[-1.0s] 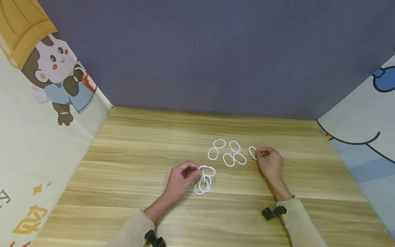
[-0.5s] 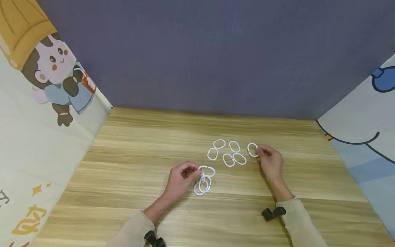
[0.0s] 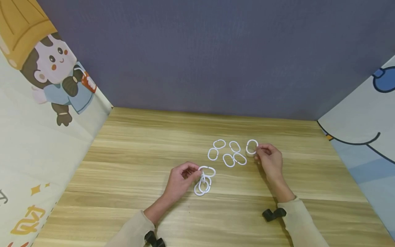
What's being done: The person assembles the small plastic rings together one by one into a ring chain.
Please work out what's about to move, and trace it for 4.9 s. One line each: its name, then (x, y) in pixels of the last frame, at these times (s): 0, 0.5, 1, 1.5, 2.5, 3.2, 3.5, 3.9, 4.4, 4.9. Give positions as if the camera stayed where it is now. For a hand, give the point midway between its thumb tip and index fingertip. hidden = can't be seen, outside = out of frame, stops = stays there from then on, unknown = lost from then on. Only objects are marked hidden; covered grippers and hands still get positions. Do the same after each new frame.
white plastic ring: (252, 147) (249, 147) (240, 151) (229, 162) (213, 175) (215, 173) (216, 169) (217, 166) (216, 163) (210, 168)
right hand: (259, 148) (256, 145) (246, 148) (236, 157) (218, 170) (219, 168) (222, 167) (225, 166) (224, 167) (217, 173)

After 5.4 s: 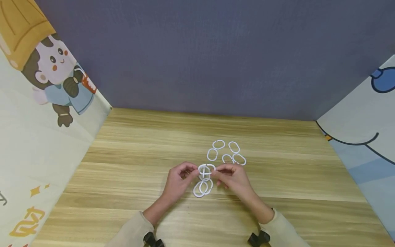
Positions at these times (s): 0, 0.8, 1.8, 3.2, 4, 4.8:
white plastic ring chain: (204, 182) (205, 185) (207, 184) (202, 191) stops
right hand: (214, 175) (217, 173) (242, 154) (247, 166) (248, 157) (242, 156)

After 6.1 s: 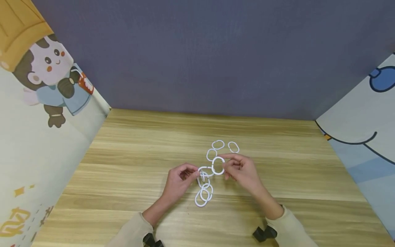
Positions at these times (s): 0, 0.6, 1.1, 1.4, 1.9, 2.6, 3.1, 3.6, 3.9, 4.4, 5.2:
white plastic ring: (218, 165) (213, 169) (214, 165) (214, 165) (217, 163) (217, 157) (213, 161) (207, 165) stops
right hand: (223, 163) (218, 166) (217, 163) (218, 163) (223, 163) (224, 162) (220, 165) (214, 170) (212, 174) (215, 172) (227, 161)

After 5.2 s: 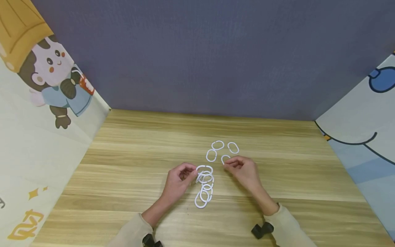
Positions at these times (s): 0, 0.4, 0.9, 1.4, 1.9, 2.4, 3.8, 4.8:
white plastic ring: (227, 161) (226, 161) (225, 162) (227, 159) (229, 159) (226, 162) (213, 172) (217, 172)
right hand: (227, 166) (227, 167) (228, 169) (229, 166) (235, 165) (233, 169) (221, 179) (225, 170)

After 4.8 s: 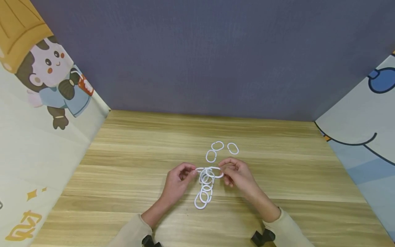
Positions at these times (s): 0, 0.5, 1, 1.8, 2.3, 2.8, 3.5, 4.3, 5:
white plastic ring: (214, 172) (212, 176) (209, 179) (207, 174) (206, 174) (208, 173) (210, 173) (211, 171) (212, 170)
left hand: (198, 173) (200, 176) (204, 180) (201, 177) (200, 175) (202, 174) (204, 174) unknown
right hand: (223, 170) (220, 174) (217, 177) (219, 172) (226, 166) (228, 159) (218, 151) (216, 153) (222, 149)

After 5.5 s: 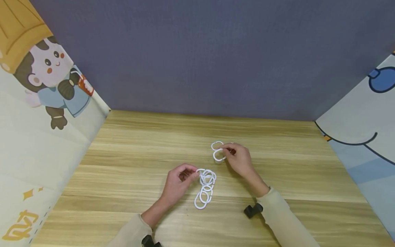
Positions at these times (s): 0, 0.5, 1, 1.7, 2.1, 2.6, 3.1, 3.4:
white plastic ring chain: (206, 188) (201, 193) stops
white plastic ring: (220, 155) (219, 157) (217, 162) (207, 172) (206, 173) (206, 174) (209, 172) (211, 176)
right hand: (224, 150) (227, 159) (223, 168) (214, 180) (213, 182) (214, 182) (216, 177) (216, 174)

